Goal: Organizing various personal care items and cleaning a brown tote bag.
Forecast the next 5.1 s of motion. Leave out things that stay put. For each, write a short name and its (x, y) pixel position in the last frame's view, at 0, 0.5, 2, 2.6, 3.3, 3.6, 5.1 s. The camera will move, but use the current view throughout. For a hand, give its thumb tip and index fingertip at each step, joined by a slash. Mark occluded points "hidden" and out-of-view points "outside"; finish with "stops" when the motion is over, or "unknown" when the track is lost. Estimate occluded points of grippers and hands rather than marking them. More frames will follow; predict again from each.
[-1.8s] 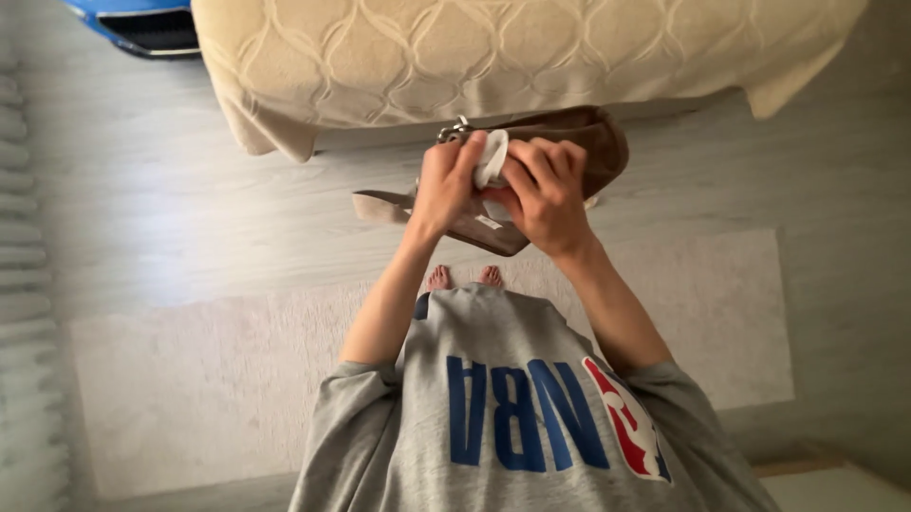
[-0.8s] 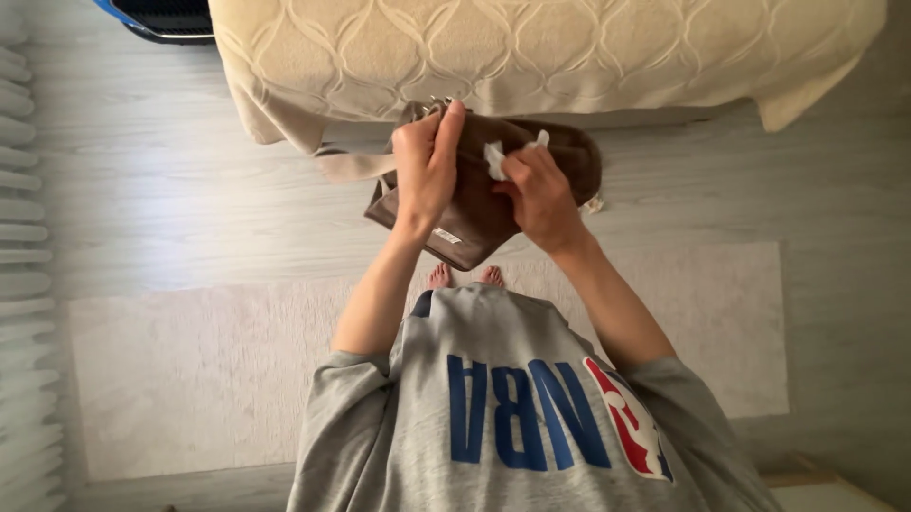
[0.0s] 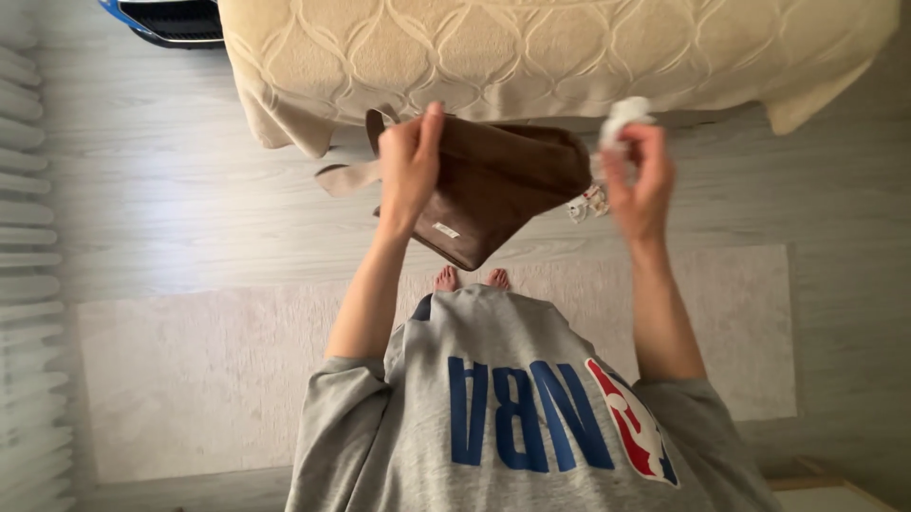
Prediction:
brown tote bag: (481, 185) (517, 169) (527, 151) (528, 42) outside outside outside
white wet wipe: (623, 122) (560, 81) (576, 118) outside hidden hidden hidden
left hand: (436, 105)/(438, 144) (491, 184)/(467, 135) (478, 190)/(416, 110) (443, 0)/(432, 15) (418, 10)/(402, 5) (418, 14)/(400, 11) outside
right hand: (603, 147)/(617, 136) (540, 124)/(562, 112) (579, 111)/(586, 121) outside/(669, 2) (570, 2)/(591, 12) outside outside

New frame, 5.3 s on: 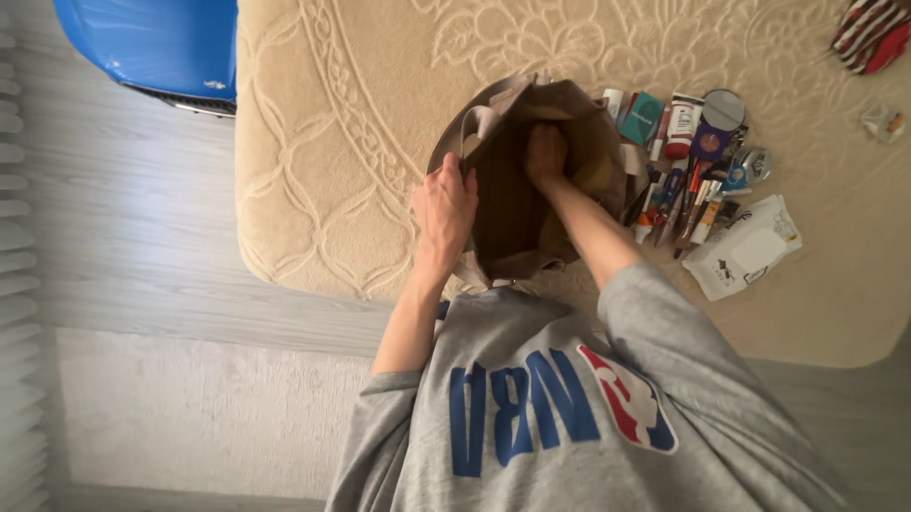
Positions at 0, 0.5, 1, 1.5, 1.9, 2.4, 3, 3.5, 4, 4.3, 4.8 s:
white wet wipe: hidden (595, 200) (652, 257) (712, 316) (700, 312) (696, 343) (694, 378) (688, 374) (701, 354) (705, 319) (707, 314)
left hand: (471, 169)/(456, 169) (482, 175)/(460, 162) (555, 289)/(549, 235) (533, 286)/(562, 260) (593, 299)/(633, 245) (647, 298)/(661, 285) (662, 304)/(690, 302) (679, 329)/(726, 332) (704, 377)/(721, 345) (692, 332)/(709, 299) (707, 242)/(720, 177)
right hand: (534, 134)/(538, 126) (565, 195)/(564, 189) (669, 343)/(679, 371) (691, 304)/(747, 273) (681, 300)/(727, 275) (694, 316)/(706, 325) (696, 349)/(710, 352) (680, 366)/(752, 348) (753, 383)/(783, 357) (717, 346)/(758, 332) (722, 248)/(785, 229)

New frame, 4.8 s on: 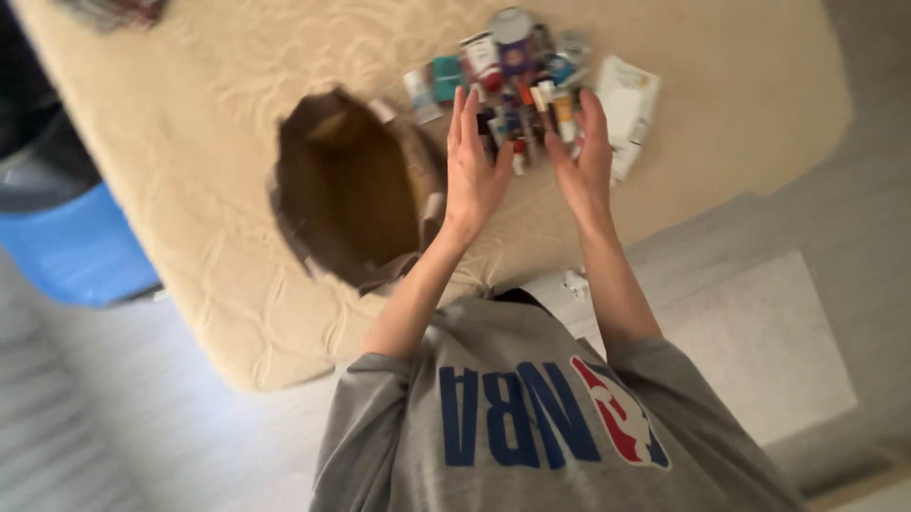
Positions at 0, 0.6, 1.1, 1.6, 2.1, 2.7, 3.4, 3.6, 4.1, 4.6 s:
white and light blue tube: (420, 95) (420, 95) (450, 111) (460, 108) (463, 64) (400, 41) (334, 100) (352, 102) (385, 110) (393, 124)
left hand: (508, 147)/(471, 92) (450, 91)/(412, 40) (458, 88)/(450, 82) (455, 80)/(457, 75) (441, 30)/(437, 29) (350, 52)/(342, 46) (282, 130)/(281, 121) (309, 126)/(310, 120) (348, 116)/(352, 107) (376, 125)/(376, 122)
right hand: (552, 141)/(589, 96) (476, 79)/(498, 23) (450, 94)/(457, 69) (460, 130)/(462, 134) (478, 78)/(476, 78) (422, 43)/(425, 32) (354, 103)/(350, 89) (367, 106)/(362, 89) (394, 104)/(386, 105) (388, 128)/(385, 122)

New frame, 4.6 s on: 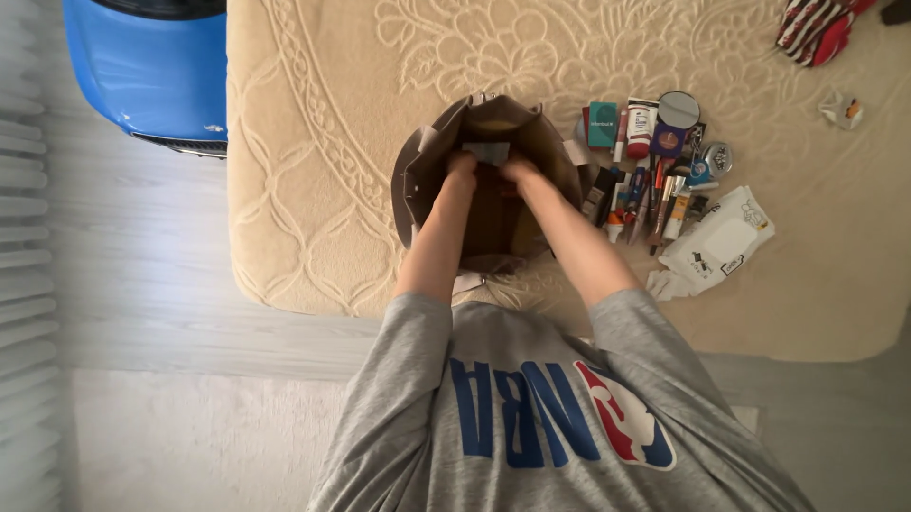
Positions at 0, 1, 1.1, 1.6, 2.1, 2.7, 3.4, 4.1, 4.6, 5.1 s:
foundation bottle with black cap: (599, 192) (599, 192) (599, 192) (599, 192) hidden hidden hidden (778, 199) (738, 244) (556, 236)
left hand: (473, 146)/(472, 143) (496, 111)/(502, 101) (504, 113)/(504, 87) (611, 143)/(590, 101) (765, 176)/(750, 137) (718, 185)/(719, 152) (708, 181)/(712, 173) (768, 172)/(791, 157) (696, 214)/(687, 185) (514, 206)/(503, 191)
right hand: (505, 167)/(501, 159) (518, 102)/(513, 111) (535, 89)/(528, 97) (646, 116)/(622, 111) (800, 164)/(767, 163) (737, 173)/(723, 172) (681, 201)/(665, 192) (744, 208)/(740, 206) (747, 233)/(729, 233) (591, 200)/(579, 205)

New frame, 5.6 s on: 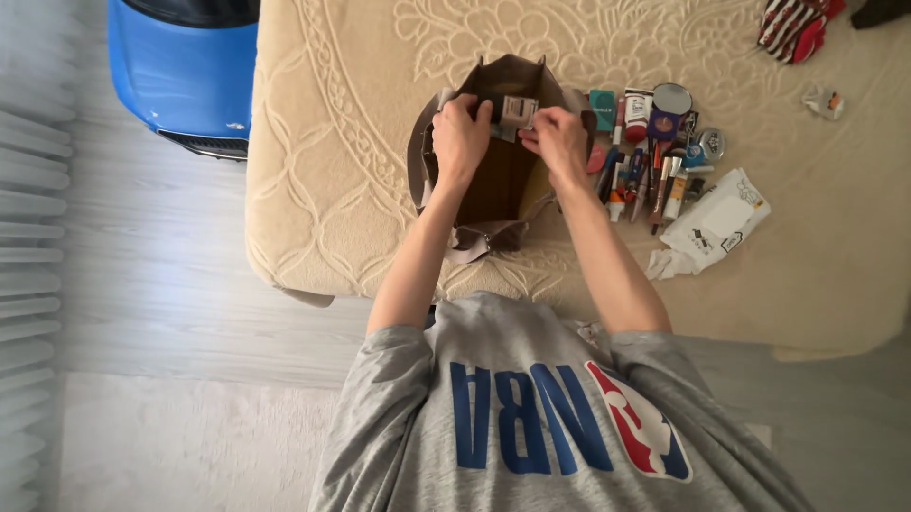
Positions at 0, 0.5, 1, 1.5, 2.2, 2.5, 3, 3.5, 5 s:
foundation bottle with black cap: (508, 111) (504, 106) (500, 137) (503, 138) (508, 152) stops
left hand: (488, 102)/(476, 99) (477, 90)/(474, 114) (478, 123)/(475, 128) (480, 129)/(476, 128) (496, 116)/(489, 113) (496, 101)/(478, 80) (590, 130)/(576, 97) (729, 183)/(722, 148) (664, 160)/(666, 154)
right hand: (539, 113)/(531, 113) (523, 94)/(524, 116) (515, 125)/(510, 132) (526, 118)/(514, 132) (528, 92)/(520, 114) (559, 61)/(543, 80) (662, 110)/(636, 109) (798, 187)/(760, 185) (637, 213)/(642, 219)

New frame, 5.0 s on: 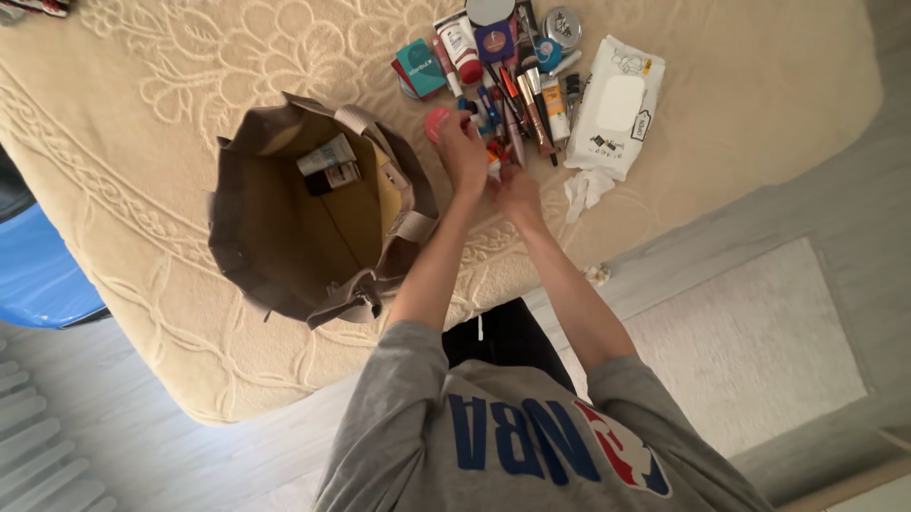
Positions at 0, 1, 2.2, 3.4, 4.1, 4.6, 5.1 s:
white and orange tube: (491, 156) (509, 166) (344, 235) (395, 215) (381, 248) stops
left hand: (471, 123)/(469, 115) (468, 175)/(465, 164) (324, 238)/(304, 236) (395, 211)/(390, 203) (362, 200)/(360, 197) (317, 242)/(273, 213) (452, 223)/(416, 180)
right hand: (490, 177)/(501, 176) (553, 188)/(556, 177) (381, 209)/(375, 203) (404, 206)/(415, 189) (396, 181)/(402, 177) (313, 234)/(315, 183) (465, 208)/(465, 162)

